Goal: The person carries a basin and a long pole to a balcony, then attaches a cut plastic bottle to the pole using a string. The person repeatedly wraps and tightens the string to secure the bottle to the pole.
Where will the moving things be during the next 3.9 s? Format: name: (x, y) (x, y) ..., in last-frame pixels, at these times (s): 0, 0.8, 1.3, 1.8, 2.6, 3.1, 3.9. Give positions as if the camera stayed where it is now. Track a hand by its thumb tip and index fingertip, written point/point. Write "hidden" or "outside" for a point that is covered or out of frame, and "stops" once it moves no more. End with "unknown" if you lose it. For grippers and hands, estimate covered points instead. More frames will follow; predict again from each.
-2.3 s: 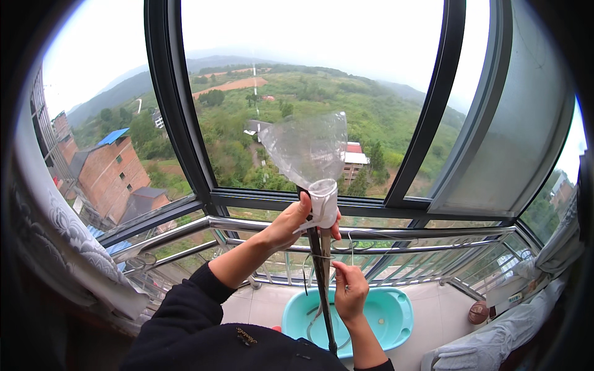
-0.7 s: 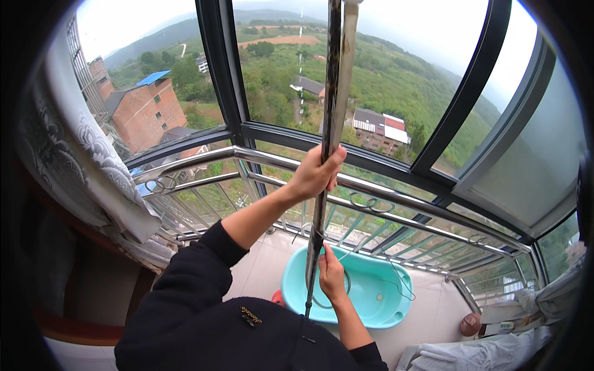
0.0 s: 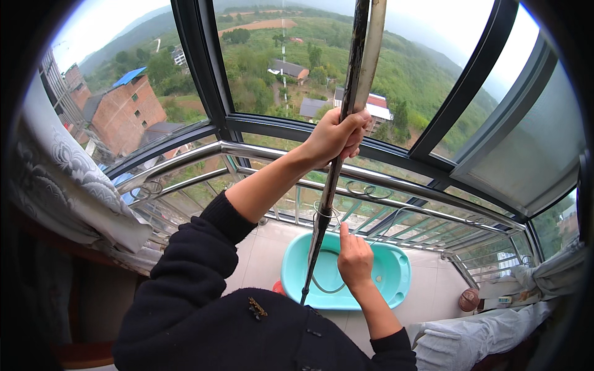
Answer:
long pole with bottle funnel and hose: (338, 160) (330, 187) (351, 168) (356, 163) (359, 163) (356, 154) (351, 149)
thin wire string: (357, 237) (326, 260) (329, 262) (338, 238) (344, 244) (340, 235) (350, 207)
left hand: (369, 112)/(364, 129) (359, 143)/(347, 158) (365, 179)/(344, 197) (360, 192)/(347, 194) (355, 209)/(343, 200) (351, 200)/(337, 194) (347, 185)/(336, 186)
right hand: (348, 243)/(345, 222) (325, 210)/(304, 216) (298, 227)/(297, 229) (340, 197)/(338, 199) (339, 200)/(340, 206) (338, 194)/(338, 202) (358, 204)/(352, 214)

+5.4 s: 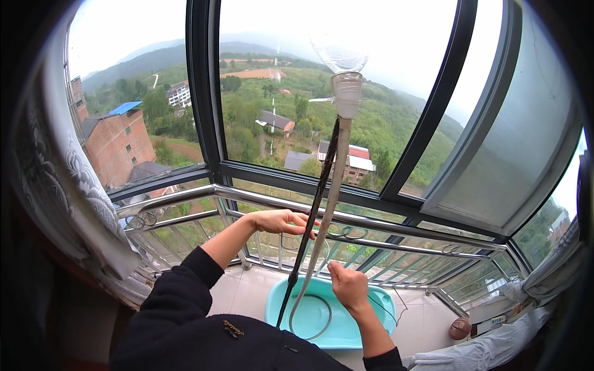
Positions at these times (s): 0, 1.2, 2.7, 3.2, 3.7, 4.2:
long pole with bottle funnel and hose: (320, 199) (343, 213) (383, 234) (386, 244) (399, 247) (401, 248)
thin wire string: (332, 263) (470, 267) (456, 266) (449, 328) (448, 345) hidden
left hand: (307, 232)/(314, 241) (344, 236)/(337, 225) (389, 269)/(384, 264) (393, 272)/(385, 264) (401, 275)/(395, 264) (403, 277)/(397, 270)
right hand: (329, 269)/(330, 267) (476, 266)/(473, 264) (462, 260)/(457, 263) (459, 319)/(456, 319) (473, 354)/(472, 352) (464, 365)/(458, 365)

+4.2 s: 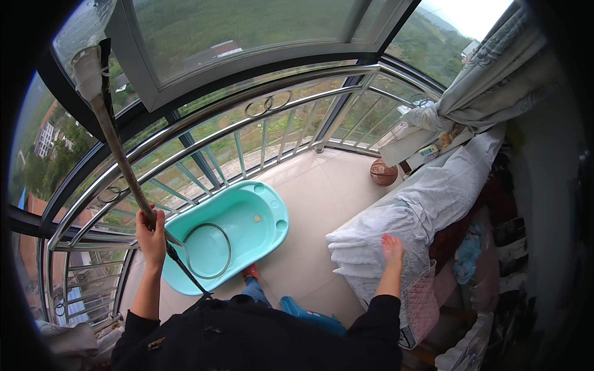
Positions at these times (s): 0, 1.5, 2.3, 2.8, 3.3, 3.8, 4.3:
long pole with bottle funnel and hose: (133, 184) (69, 244) hidden hidden hidden hidden hidden
right hand: (396, 235)/(389, 234) (112, 307)/(118, 302) unknown

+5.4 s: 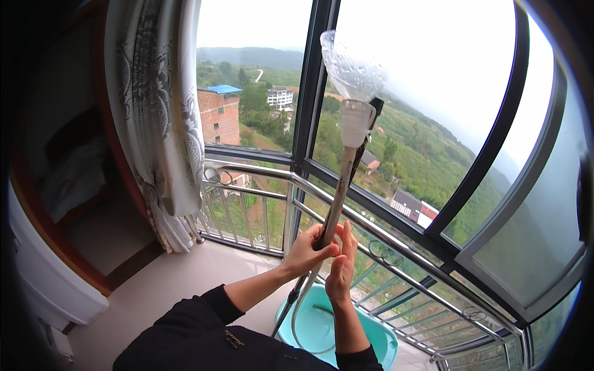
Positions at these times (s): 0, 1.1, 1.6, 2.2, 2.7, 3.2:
long pole with bottle funnel and hose: (337, 204) (377, 218) (391, 153) (392, 152) (382, 157) (369, 167)
left hand: (336, 248)/(336, 232) (348, 289)/(341, 278) (377, 223)/(374, 230) (377, 202)/(370, 208) (373, 201)/(364, 200) (362, 213)/(357, 217)
right hand: (340, 256)/(346, 224) (358, 238)/(356, 244) (319, 301)/(348, 289) (323, 301)/(338, 305) (315, 292)/(316, 297) (317, 288)/(324, 291)

